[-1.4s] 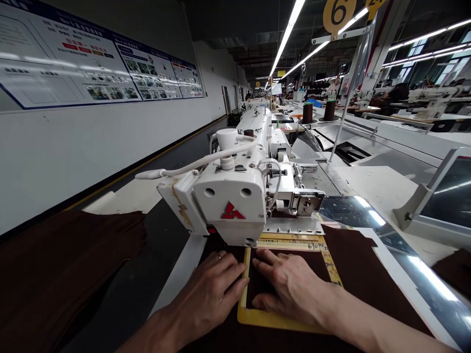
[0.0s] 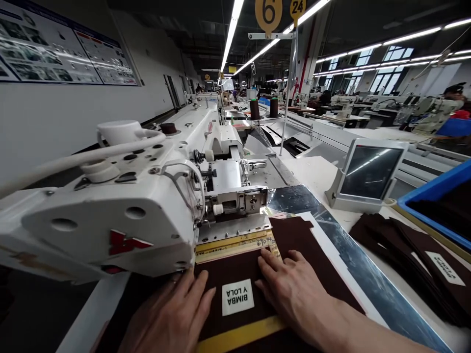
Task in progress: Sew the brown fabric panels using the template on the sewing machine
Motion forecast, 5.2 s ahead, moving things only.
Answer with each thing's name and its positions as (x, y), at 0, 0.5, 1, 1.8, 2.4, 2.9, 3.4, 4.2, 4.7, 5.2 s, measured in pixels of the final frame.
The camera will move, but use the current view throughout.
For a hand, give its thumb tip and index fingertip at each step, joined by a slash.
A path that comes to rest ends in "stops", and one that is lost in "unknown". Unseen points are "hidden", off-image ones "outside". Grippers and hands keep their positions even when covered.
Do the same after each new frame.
brown fabric panel with white label: (235, 316) (247, 293) (250, 287) (251, 289) (243, 302) (236, 309) (234, 312) (231, 315) (219, 317) (208, 317)
yellow template frame: (237, 291) (233, 289) (232, 285) (234, 284) (233, 289) (236, 290) (236, 296) (233, 297) (219, 299) (204, 302)
left hand: (208, 298)/(214, 278) (244, 312)/(250, 276) (256, 334)/(253, 272) (267, 342)/(263, 257) outside/(256, 278) outside/(258, 279) outside/(258, 282) outside/(253, 284) outside/(245, 284) outside/(234, 286)
right hand: (262, 280)/(258, 261) (260, 285)/(260, 261) (267, 278)/(262, 257) (280, 287)/(259, 252) (268, 285)/(261, 261) (263, 288)/(260, 266) (265, 294)/(259, 270) (256, 289)/(255, 269) (246, 293)/(246, 273) (229, 300)/(232, 283)

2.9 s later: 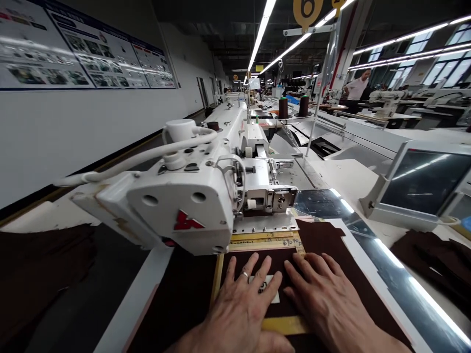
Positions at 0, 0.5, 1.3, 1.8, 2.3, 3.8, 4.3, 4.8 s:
brown fabric panel with white label: (261, 297) (260, 300) (257, 302) (245, 301) (236, 299) (185, 297) (174, 301) (169, 304)
yellow template frame: (261, 280) (262, 285) (259, 286) (246, 285) (232, 284) (189, 290) (180, 292) (181, 293)
left hand: outside/(282, 275) outside/(284, 277) outside/(278, 278) outside/(271, 276) outside/(259, 276) outside/(226, 272) outside/(219, 275) (214, 298)/(227, 268)
right hand: (288, 284)/(285, 263) (291, 290)/(284, 266) (281, 283)/(279, 265) (270, 285)/(271, 267) (254, 287)/(257, 273) (217, 294)/(220, 282) (205, 301)/(212, 286) (233, 322)/(222, 305)

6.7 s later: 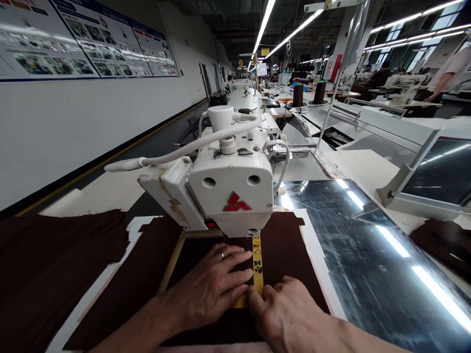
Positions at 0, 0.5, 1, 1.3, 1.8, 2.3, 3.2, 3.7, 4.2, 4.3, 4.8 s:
brown fabric panel with white label: (206, 275) (207, 273) (206, 272) (205, 273) (207, 270) (210, 261) (219, 241) (224, 237) (220, 239) (222, 242) (239, 242)
yellow template frame: (215, 268) (215, 267) (215, 267) (215, 267) (215, 263) (216, 257) (221, 235) (224, 229) (222, 232) (222, 233) (238, 228)
left hand: (242, 288)/(253, 278) (243, 268)/(254, 255) (240, 277)/(250, 259) (240, 277)/(251, 261) (239, 272)/(251, 255) (232, 289)/(246, 275) (237, 257)/(249, 246) (238, 250)/(248, 238) (180, 255)/(184, 236) (153, 258)/(150, 240) (160, 264)/(151, 271)
right hand: (263, 319)/(254, 303) (260, 317)/(254, 301) (262, 314)/(254, 302) (264, 318)/(256, 306) (265, 305)/(257, 301) (260, 295)/(255, 290) (268, 276)/(264, 272) (273, 284)/(270, 286) (287, 272)/(277, 267) (299, 254)/(288, 250) (315, 231)/(309, 227)

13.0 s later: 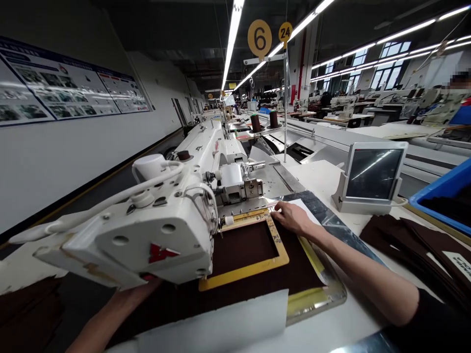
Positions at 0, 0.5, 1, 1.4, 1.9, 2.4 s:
plain brown fabric panel: (232, 265) (227, 267) (227, 272) (225, 276) (225, 273) (231, 294)
right hand: (272, 214)/(276, 211) (291, 219)/(289, 212) (289, 299)/(281, 279) (276, 288)/(277, 295) (269, 288)/(276, 296) (300, 343)/(284, 306)

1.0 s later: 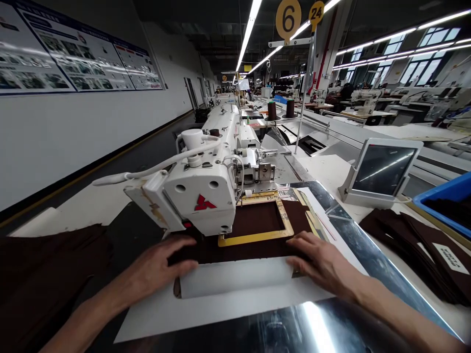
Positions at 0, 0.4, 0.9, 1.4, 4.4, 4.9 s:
plain brown fabric panel: (241, 233) (240, 235) (241, 232) (243, 249) (248, 235) (252, 235)
left hand: (193, 258)/(195, 241) (199, 251)/(194, 254) (197, 251)/(191, 260) (191, 286)/(199, 263) (172, 302)/(179, 274) (174, 303)/(178, 272)
right hand: (291, 256)/(285, 243) (281, 248)/(281, 254) (276, 247)/(280, 254) (295, 287)/(285, 263) unknown

